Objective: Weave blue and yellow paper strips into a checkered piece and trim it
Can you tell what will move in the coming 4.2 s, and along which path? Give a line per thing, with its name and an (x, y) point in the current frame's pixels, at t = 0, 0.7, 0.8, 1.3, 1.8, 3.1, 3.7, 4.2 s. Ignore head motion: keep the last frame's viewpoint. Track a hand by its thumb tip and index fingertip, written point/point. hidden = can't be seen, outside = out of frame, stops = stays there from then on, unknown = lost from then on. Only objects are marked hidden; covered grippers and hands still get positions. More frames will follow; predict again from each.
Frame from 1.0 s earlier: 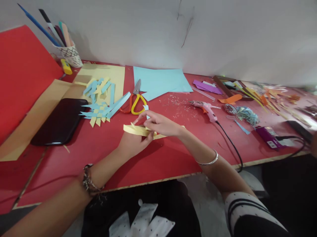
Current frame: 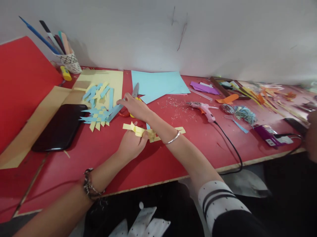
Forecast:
long folded blue paper strip: (116, 111) (164, 102) (167, 115) (157, 135) (158, 141) (155, 142) stops
right hand: (130, 107)/(119, 105) (163, 105)/(164, 106) (165, 117)/(166, 117) (163, 147)/(161, 151) (166, 140)/(158, 138) (162, 143)/(160, 147) (153, 135)/(152, 131) (156, 131)/(153, 130)

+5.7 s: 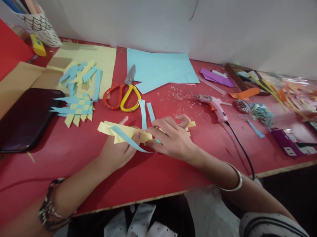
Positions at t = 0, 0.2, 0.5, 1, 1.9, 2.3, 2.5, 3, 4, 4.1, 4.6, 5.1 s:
yellow paper strips partly woven with blue: (144, 136) (145, 137) (146, 137) (143, 137) (147, 135) (147, 136) (147, 136) (144, 134) (148, 137) (149, 136) (151, 136) (155, 134)
long folded blue paper strip: (139, 147) (136, 149) (137, 147) (151, 142) (166, 146) (154, 130) (152, 130) (149, 131) (158, 129) (158, 129) (159, 130) (152, 137)
right hand: (149, 138)/(148, 137) (147, 139)/(143, 134) (147, 139)/(144, 136) (153, 140)/(154, 138) (179, 114)/(180, 113) (171, 126)/(163, 128) (165, 126)/(162, 132) (150, 135)/(150, 132) (155, 147)/(152, 148) (157, 147)/(157, 152) (161, 150)/(165, 157) (157, 155)/(158, 158)

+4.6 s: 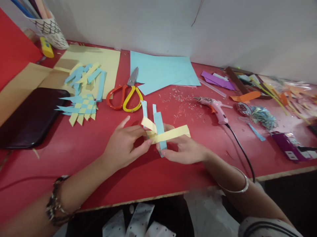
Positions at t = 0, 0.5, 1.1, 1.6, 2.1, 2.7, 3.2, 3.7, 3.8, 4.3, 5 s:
long folded blue paper strip: (160, 130) (153, 137) (153, 138) (164, 154) (165, 162) (165, 169) (164, 165) (162, 164) (161, 164) (160, 163) (158, 126)
left hand: (148, 138)/(147, 142) (148, 136)/(145, 148) (140, 128)/(138, 146) (140, 129)/(143, 144) (141, 128)/(145, 143) (142, 130)/(145, 145) (140, 129)/(142, 146) (140, 129)/(141, 146) (141, 129)/(141, 146) (140, 129)/(143, 145) (141, 129)/(139, 147)
right hand: (161, 150)/(165, 157) (157, 155)/(159, 158) (158, 154)/(156, 156) (170, 160)/(168, 159) (170, 167)/(166, 167) (167, 147)/(160, 141) (168, 147)/(160, 142) (163, 148)/(160, 143) (162, 147)/(160, 144) (164, 143)/(161, 148) (161, 138)/(165, 137)

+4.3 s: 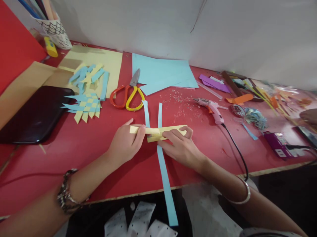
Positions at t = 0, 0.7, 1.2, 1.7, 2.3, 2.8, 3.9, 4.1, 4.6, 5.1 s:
long folded blue paper strip: (162, 159) (160, 125) (157, 121) (158, 121) (157, 120) (155, 120) stops
left hand: (144, 126)/(146, 142) (144, 126)/(142, 143) (149, 131)/(151, 138) (151, 140)/(152, 138) (143, 141)/(151, 141) (140, 142)/(152, 142) (139, 146)/(152, 142) stops
right hand: (166, 140)/(162, 145) (162, 136)/(166, 135) (162, 137)/(158, 130) (183, 117)/(186, 108) (164, 141)/(160, 135) stops

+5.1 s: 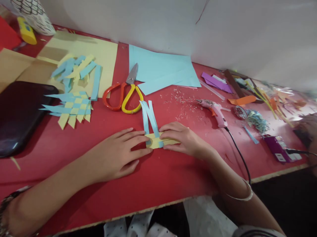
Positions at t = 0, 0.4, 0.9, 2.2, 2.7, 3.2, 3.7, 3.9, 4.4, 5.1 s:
left hand: (139, 155)/(152, 150) (138, 156)/(152, 150) (139, 155)/(152, 148) (156, 171)/(158, 146) (155, 170)/(158, 146) (156, 170)/(160, 146) (155, 170)/(160, 146) (155, 170)/(159, 145) (156, 169)/(159, 145) (149, 160)/(155, 144)
right hand: (163, 147)/(160, 141) (163, 146)/(162, 143) (162, 146)/(164, 144) (151, 128)/(144, 123) (160, 124)/(155, 110) (167, 113)/(170, 99) (155, 113)/(157, 103) (154, 116)/(148, 103) (150, 112)/(144, 102) (152, 116)/(153, 117)

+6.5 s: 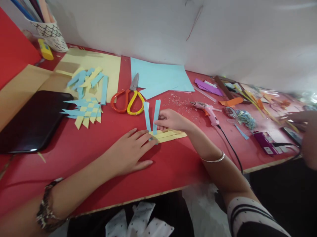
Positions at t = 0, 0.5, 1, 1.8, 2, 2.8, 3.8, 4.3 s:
left hand: (153, 160)/(156, 143) (150, 162)/(154, 146) (147, 160)/(153, 144) (146, 156)/(154, 145) (147, 157)/(154, 145) (146, 157)/(155, 146) (146, 150)/(150, 141) (148, 140)/(149, 141)
right hand: (154, 123)/(157, 126) (153, 125)/(158, 128) (152, 127)/(157, 130) (152, 120)/(157, 121) (148, 119)/(157, 122) (150, 115)/(151, 113) (159, 146)/(153, 128) (154, 146)/(151, 137)

